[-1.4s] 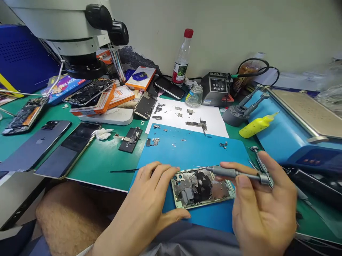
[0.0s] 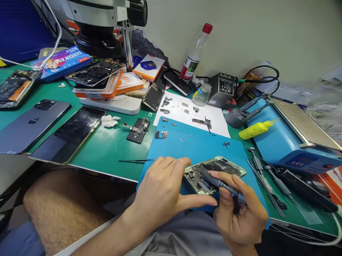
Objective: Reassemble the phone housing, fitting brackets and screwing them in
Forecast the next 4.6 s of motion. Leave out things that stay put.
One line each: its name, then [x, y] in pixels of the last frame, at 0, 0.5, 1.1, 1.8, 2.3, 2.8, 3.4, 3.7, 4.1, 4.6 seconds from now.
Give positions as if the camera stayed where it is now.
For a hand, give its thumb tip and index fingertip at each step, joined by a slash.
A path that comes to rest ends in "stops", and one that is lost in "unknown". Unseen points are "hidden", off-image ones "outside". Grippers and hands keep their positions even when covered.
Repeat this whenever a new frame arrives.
open pale green phone housing: [214, 176] [213, 183] [210, 183] stops
gray precision screwdriver: [222, 186] [223, 171] [222, 176] stops
left hand: [221, 205]/[190, 168] [209, 211]/[194, 178] [192, 182]/[193, 177] [191, 182]/[192, 177] [192, 183]/[192, 177] stops
right hand: [218, 186]/[226, 175] [238, 167]/[238, 153] [234, 170]/[233, 155] [234, 170]/[233, 154] stops

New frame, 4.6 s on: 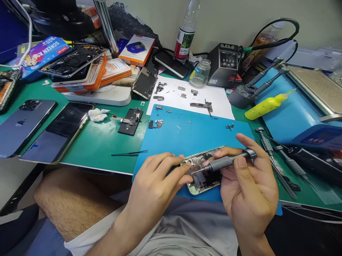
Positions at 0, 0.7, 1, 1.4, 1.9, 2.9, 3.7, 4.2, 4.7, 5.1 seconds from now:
open pale green phone housing: [210, 169] [210, 169] [210, 170] [210, 169] [214, 166] [213, 163] [212, 162] [213, 163] stops
gray precision screwdriver: [225, 162] [225, 162] [225, 163] [226, 163] [239, 169] [226, 174] [220, 171] stops
left hand: [190, 174]/[191, 165] [189, 173]/[191, 165] [189, 173]/[191, 165] [190, 175]/[191, 165] [212, 197]/[187, 169] [213, 194]/[182, 169] [215, 192]/[184, 166] [214, 189]/[186, 166] [209, 185]/[187, 166] [209, 186]/[187, 165]
right hand: [241, 156]/[239, 136] [240, 156]/[238, 136] [240, 157]/[239, 136] [241, 157]/[242, 136] [232, 166]/[254, 156] [220, 171]/[236, 160] [216, 174]/[237, 161] [216, 171]/[227, 163] [215, 171]/[232, 167] [221, 173]/[234, 166]

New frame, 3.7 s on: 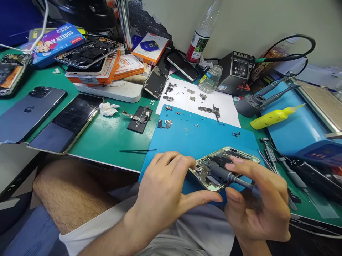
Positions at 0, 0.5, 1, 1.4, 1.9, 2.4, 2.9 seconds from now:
gray precision screwdriver: [232, 178] [233, 180] [231, 182] [233, 181] [285, 185] [336, 189] hidden
left hand: [225, 198]/[193, 170] [224, 195]/[195, 170] [218, 191]/[196, 170] [216, 192]/[196, 169] [200, 190]/[189, 168] unknown
right hand: [226, 180]/[255, 171] [225, 178]/[245, 172] [225, 177]/[250, 176] [231, 180]/[251, 175] [236, 188]/[259, 179] [327, 192]/outside [289, 173]/[296, 167]

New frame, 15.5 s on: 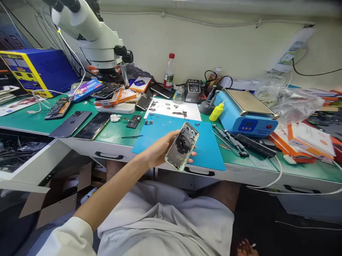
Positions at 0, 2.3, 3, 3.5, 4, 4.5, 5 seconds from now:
small metal bracket: hidden hidden [177, 122] [179, 131] [176, 133] stops
left hand: [182, 130]/[194, 144] [174, 117]/[175, 119] [177, 115]/[178, 120] [174, 139]/[176, 132] [176, 144]/[177, 135] stops

